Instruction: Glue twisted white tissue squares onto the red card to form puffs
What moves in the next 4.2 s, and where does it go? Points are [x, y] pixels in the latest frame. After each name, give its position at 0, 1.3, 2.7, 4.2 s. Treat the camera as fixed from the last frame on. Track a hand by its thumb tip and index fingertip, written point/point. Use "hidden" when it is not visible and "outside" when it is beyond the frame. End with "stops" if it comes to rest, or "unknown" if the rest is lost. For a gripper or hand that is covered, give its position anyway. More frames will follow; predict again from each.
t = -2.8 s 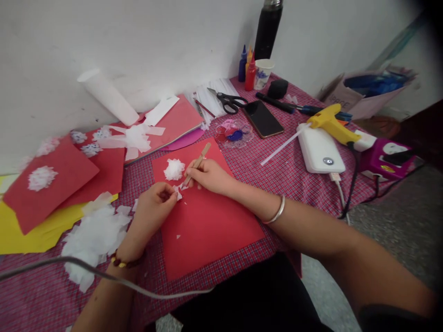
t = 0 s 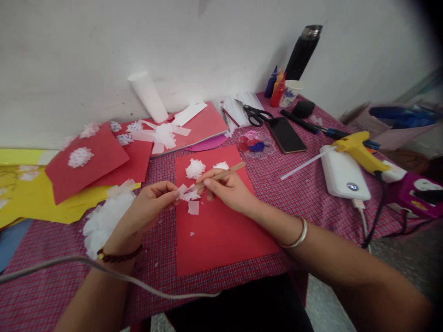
white tissue square: [183, 191] [187, 192] [196, 190] hidden
white tissue square: [194, 207] [194, 207] [194, 207] [191, 195]
left hand: [181, 194]/[177, 198] [179, 188]/[178, 190] [187, 186]/[191, 188] [188, 193]/[184, 195]
right hand: [201, 180]/[197, 184] [202, 180]/[196, 183] [204, 175]/[209, 182] [205, 175]/[205, 184]

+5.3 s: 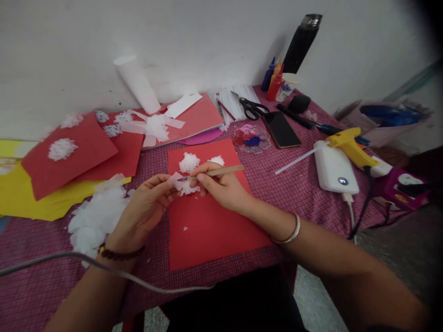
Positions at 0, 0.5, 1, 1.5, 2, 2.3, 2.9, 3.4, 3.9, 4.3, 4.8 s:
wooden stick tool: [215, 172] [213, 173] [215, 172] [216, 167] [216, 162] [216, 163] [208, 168] [218, 162] [211, 167] [214, 165] [206, 175]
white tissue square: [176, 181] [177, 181] [174, 177] [188, 184] [197, 188] [199, 186] [194, 187] hidden hidden hidden hidden
white tissue square: hidden hidden hidden hidden hidden hidden hidden hidden hidden [139, 182] [169, 183]
left hand: [175, 179]/[172, 179] [173, 179]/[173, 178] [174, 178]/[171, 174] [185, 189]/[184, 188] [193, 192]/[196, 190] [194, 189]/[193, 193] [194, 185]/[191, 191] [193, 185]/[192, 191] unknown
right hand: [197, 176]/[193, 177] [196, 177]/[193, 178] [197, 174]/[192, 174] [201, 165]/[192, 169] [205, 160]/[205, 171] [205, 161]/[206, 171] [197, 175]/[199, 182] [200, 170]/[201, 179] [199, 168]/[200, 178] [199, 168]/[199, 176] [194, 178]/[185, 179]

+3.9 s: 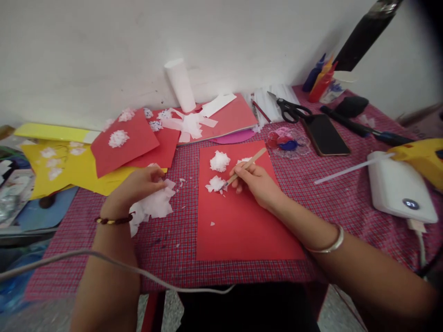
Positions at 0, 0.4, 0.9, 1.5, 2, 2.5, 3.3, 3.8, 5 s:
white tissue square: hidden [176, 173] [204, 177] [209, 177] [205, 176] [211, 171] [221, 179] [227, 185] hidden
right hand: [233, 166]/[232, 176] [234, 166]/[232, 174] [230, 176]/[220, 175] [234, 168]/[226, 170] [234, 168]/[227, 170] [237, 167]/[230, 167] [238, 158]/[236, 168] [234, 168]/[237, 174] [234, 167]/[235, 175]

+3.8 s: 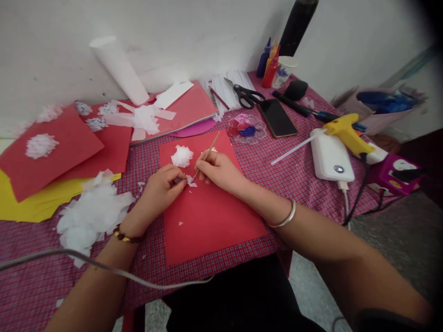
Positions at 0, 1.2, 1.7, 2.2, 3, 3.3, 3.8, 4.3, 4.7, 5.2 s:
wooden stick tool: [206, 156] [206, 157] [208, 157] [203, 167] [204, 166] [204, 165] [203, 165] [206, 162] [205, 161] [205, 156]
white tissue square: hidden hidden [140, 185] [165, 181] [163, 178] [164, 176] [165, 176] [168, 173] [179, 177] [187, 184]
left hand: [185, 180]/[186, 185] [126, 182]/[123, 186] [142, 179]/[137, 184] [167, 177]/[164, 180] [161, 179]/[154, 165] [163, 175]/[159, 168] [163, 175]/[158, 168] [170, 173]/[166, 171] [176, 182]/[179, 180] [184, 187]/[186, 181]
right hand: [194, 163]/[198, 168] [193, 162]/[196, 169] [192, 159]/[195, 166] [184, 174]/[182, 174] [185, 171]/[182, 172] [186, 170]/[183, 170] [187, 171]/[184, 171] [188, 164]/[184, 168] [193, 156]/[188, 162] [194, 157]/[195, 166]

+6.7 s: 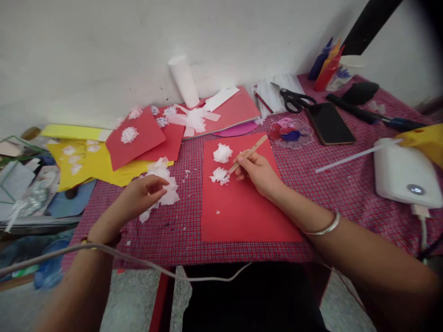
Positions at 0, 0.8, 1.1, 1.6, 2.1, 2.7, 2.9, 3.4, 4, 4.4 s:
wooden stick tool: [247, 155] [249, 152] [247, 155] [243, 157] [241, 158] [245, 154] [245, 158] [246, 157] [234, 164] [250, 156]
white tissue square: hidden [184, 174] [207, 166] [209, 168] [207, 166] [219, 167] [224, 171] [225, 176] [222, 179] hidden
left hand: [166, 191]/[169, 187] [188, 179]/[183, 176] [218, 172]/[212, 171] [215, 172]/[213, 170] [209, 168]/[207, 162] [218, 165]/[218, 162] [218, 181]/[220, 172] [224, 176]/[223, 178] [225, 174]/[223, 175] [224, 173]/[223, 174]
right hand: [235, 155]/[237, 162] [233, 152]/[236, 157] [232, 156]/[226, 157] [228, 160]/[223, 162] [231, 157]/[227, 158] [238, 147]/[234, 154] [241, 151]/[238, 158] [235, 155]/[233, 166] [223, 170]/[224, 177] [239, 153]/[237, 163]

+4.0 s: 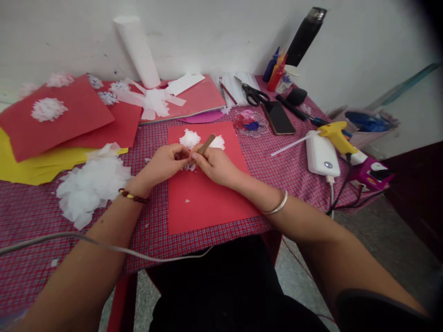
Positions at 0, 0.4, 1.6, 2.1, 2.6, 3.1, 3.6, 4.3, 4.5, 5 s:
wooden stick tool: [203, 148] [219, 139] [215, 143] [214, 144] [211, 147] [207, 150] [211, 147] stops
white tissue square: hidden hidden [146, 150] [169, 161] [177, 166] [176, 168] [172, 161] [176, 161] [175, 162] [171, 156]
white tissue square: hidden hidden hidden hidden [178, 172] [180, 183] stops
left hand: [193, 160]/[190, 162] [192, 160]/[191, 160] [147, 150]/[143, 151] [178, 165]/[176, 153] [174, 159]/[173, 154] [177, 163]/[172, 157] [168, 162]/[168, 151] [174, 159]/[169, 158] stops
right hand: [191, 154]/[193, 163] [208, 136]/[205, 147] [205, 138]/[203, 146] [201, 142]/[199, 149] [197, 148]/[196, 154] [193, 153]/[191, 159] [196, 147]/[193, 152] [193, 146]/[191, 151] [193, 147]/[190, 152] [195, 145]/[194, 149]

